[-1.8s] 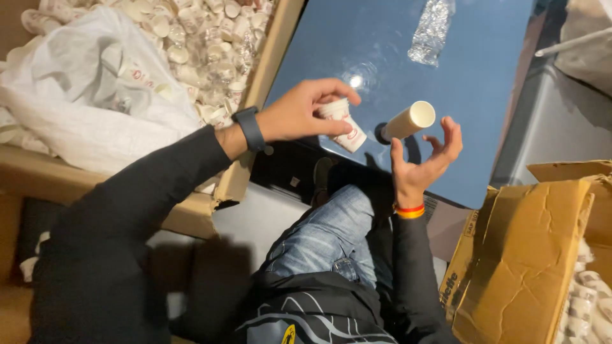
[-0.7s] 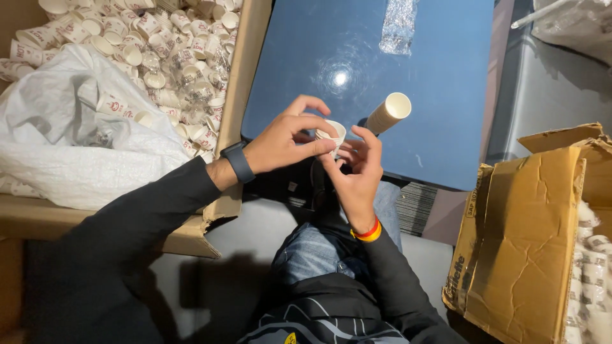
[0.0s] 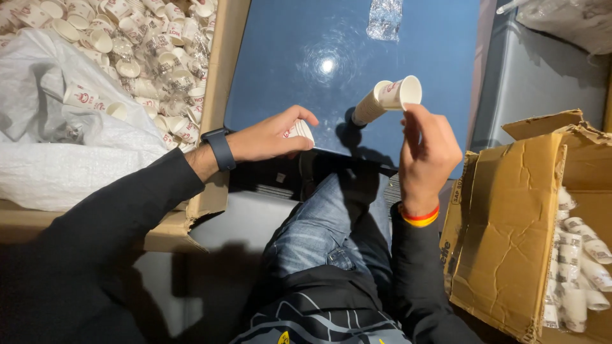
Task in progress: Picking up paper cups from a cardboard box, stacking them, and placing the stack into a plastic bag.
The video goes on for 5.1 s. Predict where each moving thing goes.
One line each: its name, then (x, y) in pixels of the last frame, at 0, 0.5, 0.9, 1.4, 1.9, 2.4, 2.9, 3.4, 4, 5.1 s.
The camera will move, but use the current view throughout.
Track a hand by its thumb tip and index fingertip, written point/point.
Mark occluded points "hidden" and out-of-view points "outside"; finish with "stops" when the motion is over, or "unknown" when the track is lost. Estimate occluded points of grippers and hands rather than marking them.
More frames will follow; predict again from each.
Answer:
small bunch of nested paper cups: (299, 135) (300, 138) (302, 134) (306, 137) (304, 137) (299, 137) (299, 138) (300, 136) (410, 77) hidden
white paper cup: (402, 94) (401, 81) (374, 95) (378, 94) hidden hidden hidden hidden hidden hidden
white paper cup: hidden hidden hidden hidden hidden (338, 113) (383, 82) (382, 93) (382, 93) hidden
left hand: (309, 145)/(315, 126) (309, 152)/(320, 123) (311, 145)/(322, 116) (315, 151)/(329, 118) (315, 149)/(327, 115) (314, 149)/(327, 116) (313, 148)/(327, 115) (305, 137)/(321, 95) (145, 46)/(143, 39) (197, 26)/(218, 34)
right hand: (406, 118)/(408, 105) (403, 106)/(401, 92) (381, 114)/(379, 98) (322, 156)/(321, 148) (391, 100)/(394, 87) (357, 124)/(358, 118) (395, 97)/(397, 84) (326, 151)/(325, 132) (422, 97)/(422, 84) (343, 147)/(350, 131)

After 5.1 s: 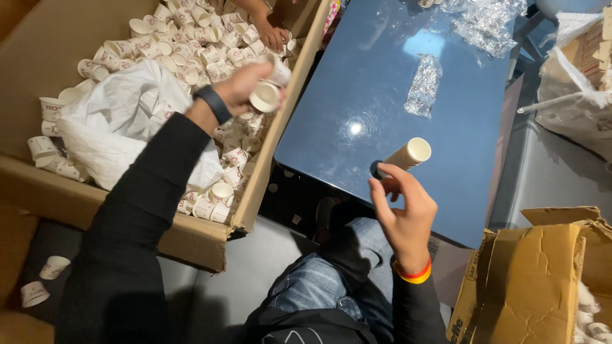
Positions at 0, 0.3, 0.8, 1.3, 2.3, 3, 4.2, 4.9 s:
tall stack of paper cups: (404, 158) (404, 158) (404, 158) (404, 158) (404, 158) (404, 143) (438, 187) (460, 208)
short stack of paper cups: (269, 84) (327, 167) (348, 150) (347, 147) (347, 156) (346, 157) (360, 148) (364, 152)
white paper cup: hidden hidden (371, 156) (432, 139) hidden hidden hidden hidden
left hand: (272, 69)/(284, 78) (346, 153)/(351, 165) (352, 159)/(367, 152) (349, 151)/(355, 155) (347, 167)/(357, 161) (344, 173)/(341, 158) (347, 148)/(348, 130) (430, 109)/(424, 85)
right hand: (378, 179)/(387, 165) (336, 185)/(340, 164) (381, 170)/(384, 162) (437, 151)/(439, 150) (367, 188)/(381, 168) (395, 154)/(412, 137) (407, 178)/(441, 158) (416, 201)/(473, 199)

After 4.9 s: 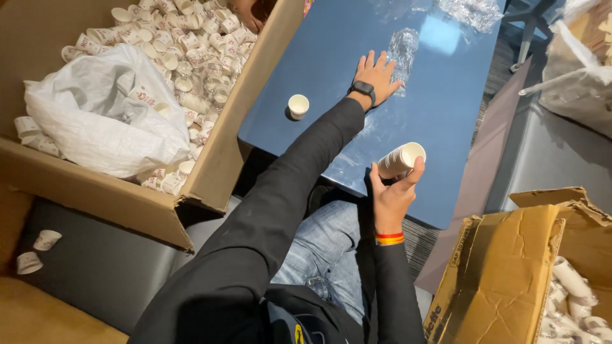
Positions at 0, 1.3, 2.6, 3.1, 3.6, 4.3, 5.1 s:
tall stack of paper cups: (400, 161) (378, 261) (351, 279) (338, 271) (387, 246) (373, 246) (373, 230)
clear plastic sleeve bag: (402, 57) (318, 237) (313, 249) (309, 237) (328, 229) (325, 230) (322, 230)
left hand: (400, 84)/(393, 60) (324, 239)/(328, 232) (323, 244)/(334, 235) (328, 235)/(322, 227) (336, 221)/(332, 215) (329, 216)/(334, 207) (334, 252)/(346, 203)
right hand: (372, 166)/(422, 156) (342, 259)/(425, 256) (311, 274)/(383, 284) (304, 271)/(350, 265) (344, 235)/(429, 259) (332, 241)/(405, 254) (343, 236)/(410, 234)

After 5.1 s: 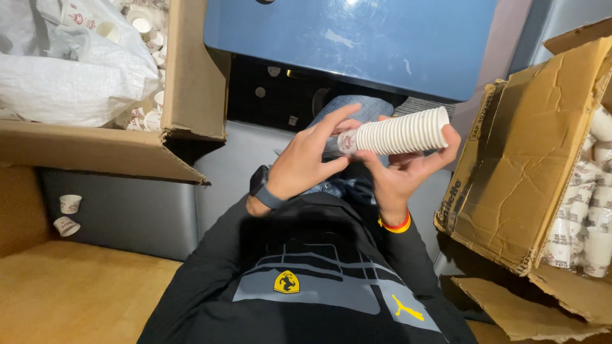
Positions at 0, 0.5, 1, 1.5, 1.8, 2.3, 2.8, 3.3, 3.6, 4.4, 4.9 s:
tall stack of paper cups: (396, 134) (367, 132) (355, 145) (347, 155) (345, 172) (346, 171) (340, 183) (332, 170) (334, 174) (340, 157) (345, 156)
clear plastic sleeve bag: (335, 146) (330, 150) (333, 157) (333, 159) (341, 183) (341, 187) (335, 193) (329, 180) (331, 183) (336, 163) (342, 161)
left hand: (352, 168)/(358, 108) (357, 160)/(348, 95) (360, 168)/(355, 127) (358, 175)/(359, 137) (344, 174)/(358, 132) (352, 174)/(360, 155) (354, 170)/(364, 150) (323, 146)/(349, 121) (327, 167)/(349, 121) (352, 179)/(346, 110) (354, 177)/(353, 107)
right hand: (360, 149)/(443, 129) (360, 155)/(406, 126) (377, 153)/(374, 140) (352, 172)/(357, 156) (361, 156)/(359, 147) (365, 142)/(363, 143) (358, 159)/(352, 162) (355, 162)/(360, 148) (357, 157)/(363, 143) (348, 167)/(351, 155) (338, 175)/(340, 165)

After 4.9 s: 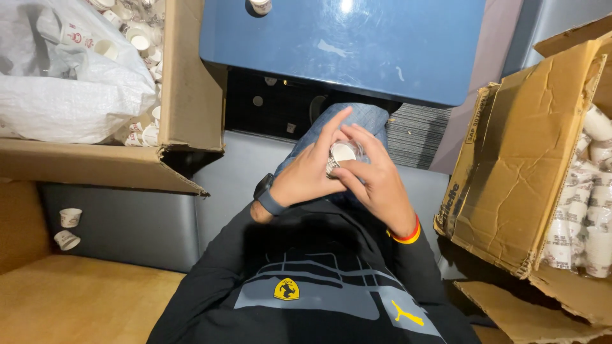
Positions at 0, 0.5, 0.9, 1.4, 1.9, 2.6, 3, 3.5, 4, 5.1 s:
tall stack of paper cups: (340, 158) (329, 167) (330, 173) (333, 176) (330, 174) (329, 148) (339, 181) (330, 179) (327, 168) (327, 175)
clear plastic sleeve bag: (338, 162) (327, 171) (329, 178) (332, 180) (329, 178) (327, 155) (339, 184) (330, 181) (327, 172) (327, 175)
left hand: (350, 179)/(347, 109) (348, 169)/(339, 113) (336, 172)/(339, 116) (343, 162)/(344, 119) (340, 159)/(338, 118) (339, 157)/(328, 110) (330, 171)/(338, 118) (324, 151)/(329, 114) (328, 175)/(317, 114) (325, 169)/(324, 109)
right hand: (334, 177)/(337, 167) (349, 153)/(358, 141) (354, 151)/(360, 140) (352, 158)/(361, 150) (349, 158)/(353, 151) (345, 152)/(348, 141) (347, 151)/(354, 147) (338, 157)/(345, 149) (345, 161)/(347, 145) (344, 161)/(348, 150)

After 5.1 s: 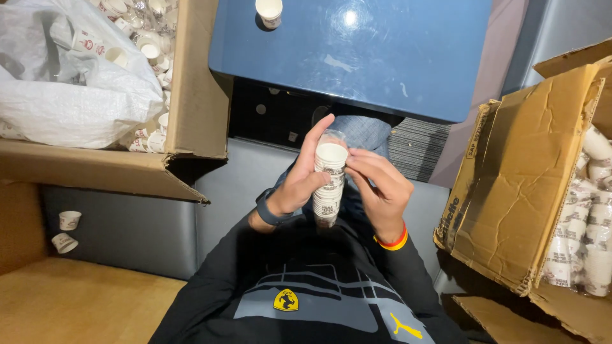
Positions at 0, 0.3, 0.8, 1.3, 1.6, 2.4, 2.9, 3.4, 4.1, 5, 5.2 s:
tall stack of paper cups: (329, 182) (324, 182) (326, 186) (330, 191) (326, 187) (335, 186) (334, 176) (326, 197) (336, 185) (332, 187) (332, 189)
clear plastic sleeve bag: (329, 182) (324, 182) (326, 186) (330, 191) (326, 187) (337, 188) (337, 177) (329, 195) (342, 182) stops
left hand: (327, 176)/(328, 117) (339, 172)/(333, 115) (341, 180)/(339, 142) (341, 165)/(358, 151) (339, 164)/(348, 150) (332, 214)/(354, 153) (340, 202)/(353, 140) (333, 207)/(365, 161) (339, 209)/(351, 181) (339, 208)/(363, 159) (337, 211)/(364, 160)
right hand: (347, 168)/(351, 157) (347, 166)/(351, 159) (354, 167)/(359, 156) (351, 183)/(352, 174) (348, 179)/(351, 169) (343, 205)/(359, 201) (343, 199)/(353, 177) (338, 198)/(342, 199) (343, 191)/(357, 179) (361, 193)/(370, 170) (377, 188)/(385, 176)

